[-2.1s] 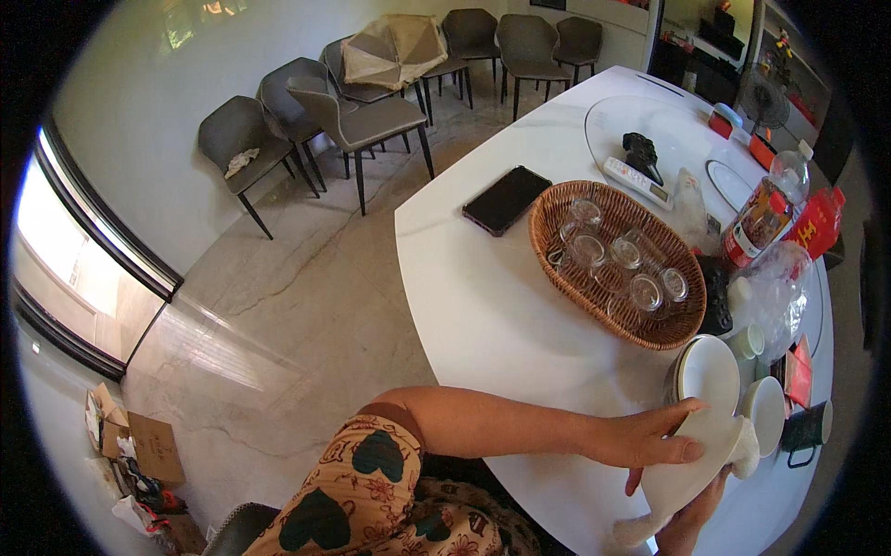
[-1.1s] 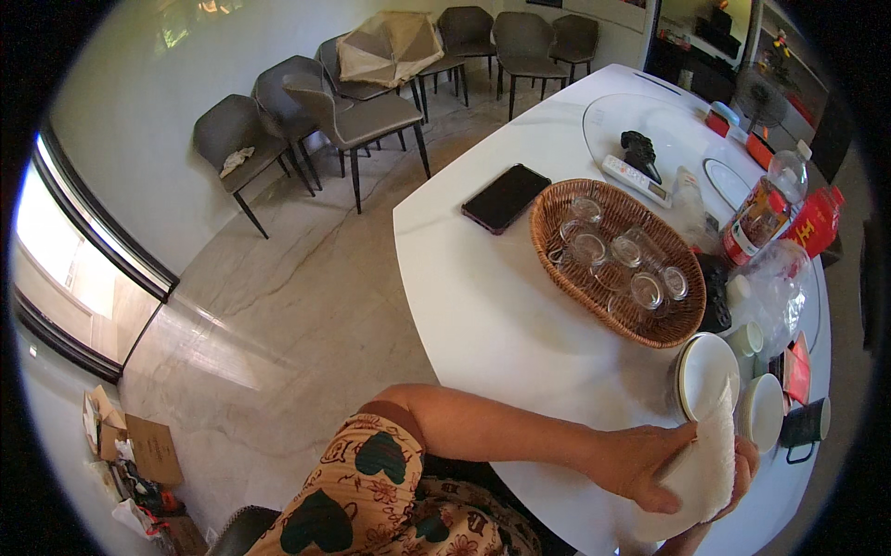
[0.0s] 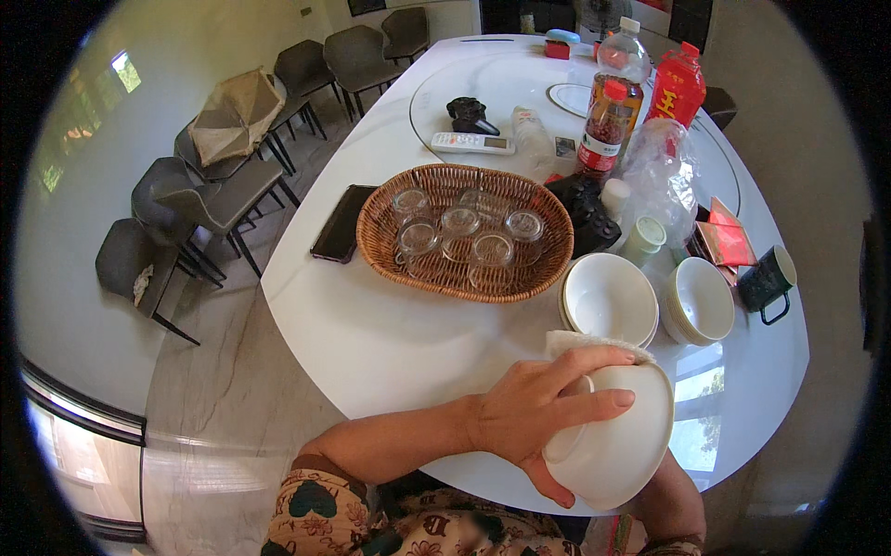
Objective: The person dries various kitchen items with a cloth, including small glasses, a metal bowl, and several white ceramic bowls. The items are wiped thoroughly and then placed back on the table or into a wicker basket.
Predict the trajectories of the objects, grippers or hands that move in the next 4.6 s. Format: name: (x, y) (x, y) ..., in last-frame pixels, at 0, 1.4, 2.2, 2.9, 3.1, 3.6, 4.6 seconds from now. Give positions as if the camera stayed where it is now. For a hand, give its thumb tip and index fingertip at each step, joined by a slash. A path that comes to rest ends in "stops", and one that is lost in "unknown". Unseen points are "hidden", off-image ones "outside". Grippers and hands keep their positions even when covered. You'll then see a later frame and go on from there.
white cloth: (585, 343) (553, 424) (617, 376) (651, 363) (649, 361) (688, 384) (661, 415)
white ceramic bowl: (613, 434) (536, 277) (609, 294) stops
white ceramic bowl: (700, 300) (700, 300) (700, 300) (700, 300) (699, 296) (702, 308) (630, 397)
left hand: (564, 510)/(633, 376) (534, 332)/(479, 236) (565, 339)/(541, 269) (579, 371)/(585, 343) (579, 372)/(590, 346) (595, 385)/(606, 343) (588, 451)/(606, 426)
right hand: (606, 392)/(619, 365) (576, 418)/(570, 400) (645, 369)/(656, 333) (674, 328)/(682, 322) (683, 327)/(684, 329) (740, 346)/(739, 344) (684, 369)/(675, 350)

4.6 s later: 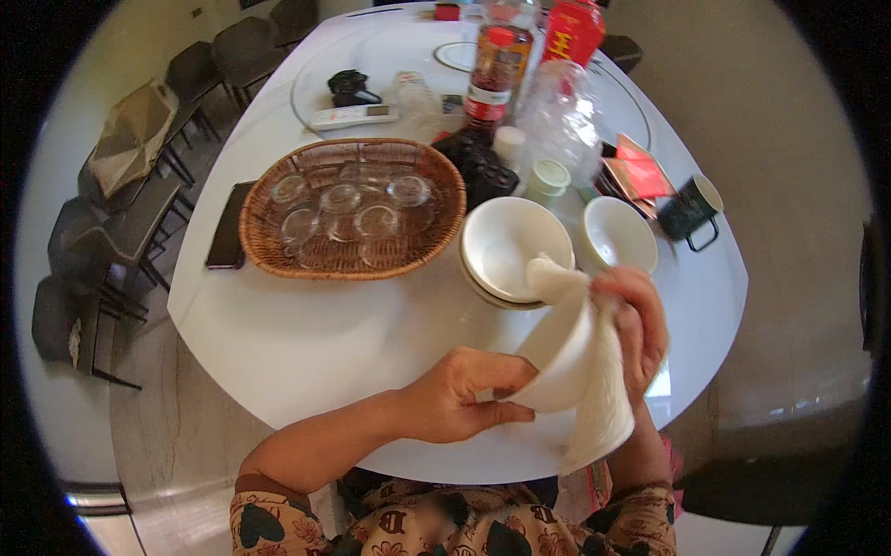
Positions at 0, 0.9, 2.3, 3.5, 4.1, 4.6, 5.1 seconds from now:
white cloth: (599, 368) (572, 365) (579, 341) (586, 313) (564, 349) (560, 336) (498, 387)
white ceramic bowl: (560, 354) (543, 344) (517, 356) (523, 363) (535, 388) (536, 392) (422, 264)
left hand: (528, 417)/(540, 388) (502, 420)/(520, 386) (505, 417)/(500, 286) (509, 429)/(504, 284) (512, 482)/(528, 322) (500, 486)/(533, 329) (404, 363)/(367, 235)
right hand: (615, 315)/(600, 297) (552, 373)/(584, 281) (581, 372)/(606, 336) (572, 345)/(618, 288) (557, 354)/(579, 330) (548, 354)/(565, 324) (506, 405)/(500, 342)

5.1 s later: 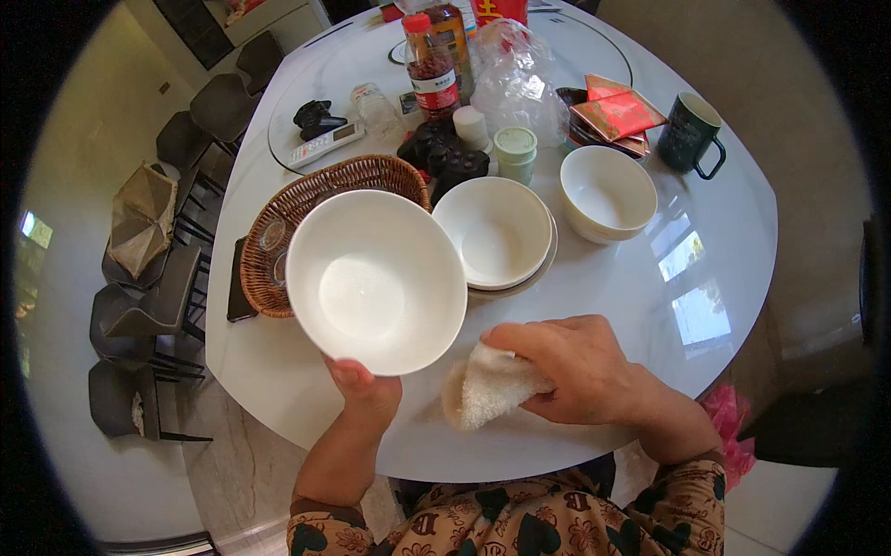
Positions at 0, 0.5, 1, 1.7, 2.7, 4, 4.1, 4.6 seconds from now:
white cloth: (491, 384) (504, 312) (631, 275) (591, 267) (658, 299) (549, 387) (547, 390) (559, 344)
white ceramic bowl: (376, 282) (499, 217) (490, 227) stops
white ceramic bowl: (608, 192) (608, 192) (608, 192) (606, 187) (535, 348) (526, 412) (527, 415) (518, 351)
left hand: (362, 384)/(332, 265) (374, 312)/(364, 239) (417, 330)/(414, 280) (458, 338)/(449, 305) (507, 377)/(496, 376) (491, 410)/(505, 383) (489, 410)/(504, 382) (474, 398)/(488, 357)
right hand: (509, 399)/(481, 338) (535, 314)/(526, 266) (664, 253)/(648, 223) (614, 227)/(611, 223) (705, 265)/(703, 243) (558, 345)/(549, 332) (557, 345)/(548, 333) (563, 315)/(596, 312)

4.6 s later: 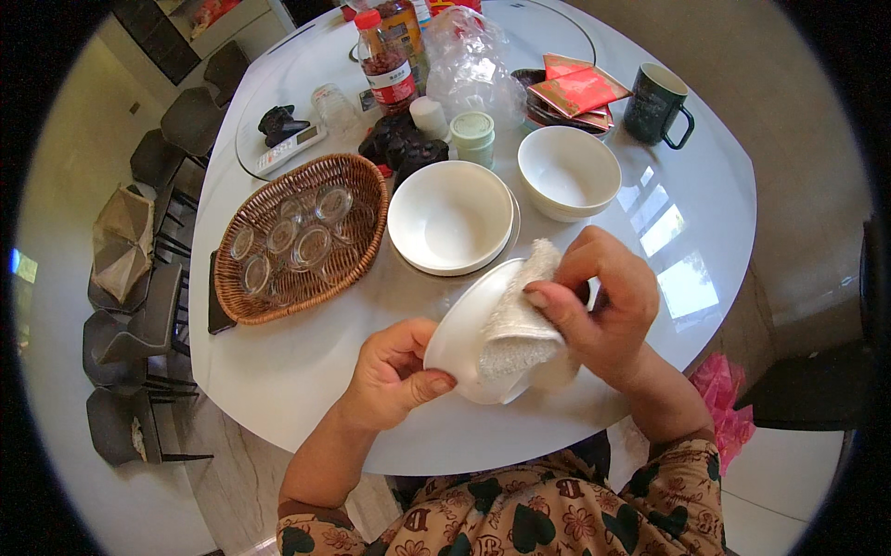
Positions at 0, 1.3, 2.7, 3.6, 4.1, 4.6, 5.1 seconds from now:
white cloth: (523, 327) (531, 282) (606, 271) (553, 339) (593, 361) (499, 340) (532, 426)
white ceramic bowl: (480, 336) (496, 339) (478, 317) (481, 273) (438, 337) (463, 363) (484, 390)
left hand: (443, 388)/(454, 345) (471, 406)/(477, 348) (453, 375)/(460, 314) (434, 340)/(419, 263) (433, 404)/(413, 247) (434, 361)/(477, 280) (468, 366)/(513, 311)
right hand: (524, 296)/(560, 291) (532, 260)/(534, 250) (678, 217)/(686, 201) (542, 314)/(551, 200) (554, 368)/(548, 315) (495, 424)/(470, 356) (496, 433)/(472, 403)

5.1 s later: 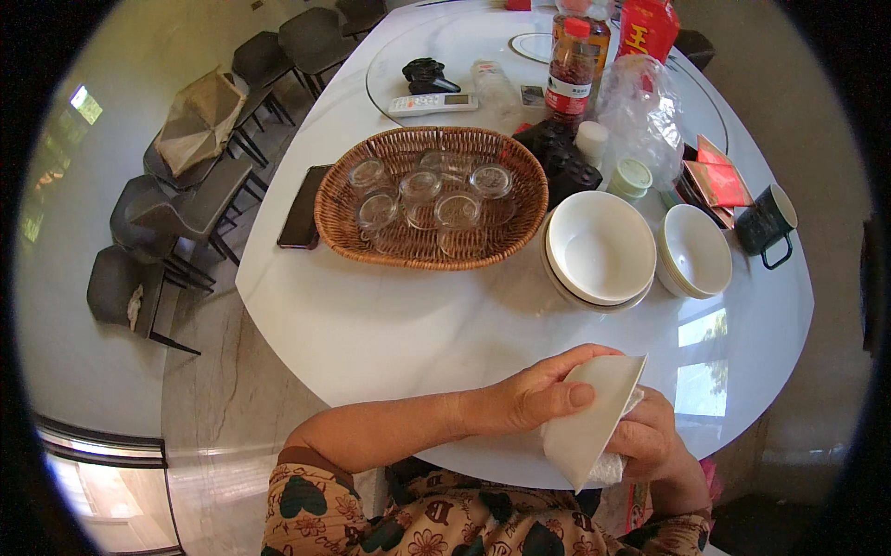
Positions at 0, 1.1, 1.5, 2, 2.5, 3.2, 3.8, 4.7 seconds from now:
white cloth: (610, 459) (652, 360) (685, 335) (676, 321) (686, 338) (673, 428) (601, 311) (648, 381)
white ceramic bowl: (592, 414) (649, 255) (608, 243) stops
white ceramic bowl: (696, 250) (696, 250) (696, 250) (696, 250) (701, 256) (622, 369) (565, 391) (598, 318)
left hand: (594, 389)/(618, 352) (528, 320)/(501, 229) (551, 332)/(556, 293) (578, 371)/(583, 359) (583, 382)/(589, 366) (594, 419)/(589, 384) (568, 348)/(583, 334) (536, 322)/(567, 278)
right hand: (567, 455)/(573, 423) (628, 341)/(656, 314) (694, 307)/(710, 309) (685, 303)/(687, 281) (714, 288)/(715, 271) (659, 408)/(668, 394) (557, 440)/(567, 364) (600, 430)/(666, 329)

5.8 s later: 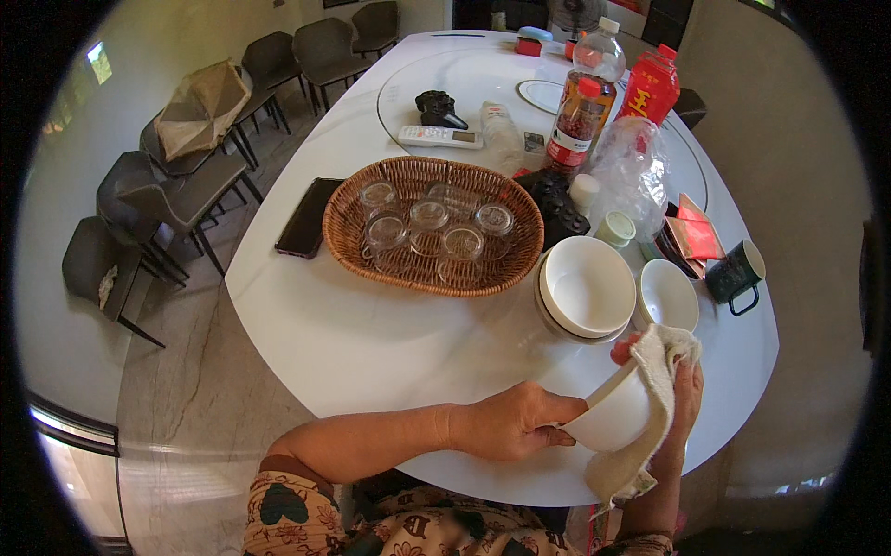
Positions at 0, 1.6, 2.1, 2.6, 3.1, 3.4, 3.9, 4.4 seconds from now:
white cloth: (647, 410) (607, 390) (610, 378) (613, 365) (615, 352) (645, 391) (660, 397) hidden
white ceramic bowl: (615, 409) (581, 388) (582, 379) (600, 411) (584, 405) (593, 431) (600, 441) (600, 441)
left hand: (567, 446)/(593, 426) (582, 387)/(592, 341) (586, 419)/(592, 331) (588, 456)/(601, 342) (594, 443)/(596, 365) (564, 498)/(611, 370) (557, 500)/(617, 383) (564, 492)/(603, 392)
right hand: (686, 354)/(666, 338) (600, 411)/(602, 373) (577, 427)/(569, 408) (563, 423)/(584, 391) (596, 384)/(619, 367) (625, 389)/(655, 378) (622, 392)/(654, 373) (572, 413)/(591, 377)

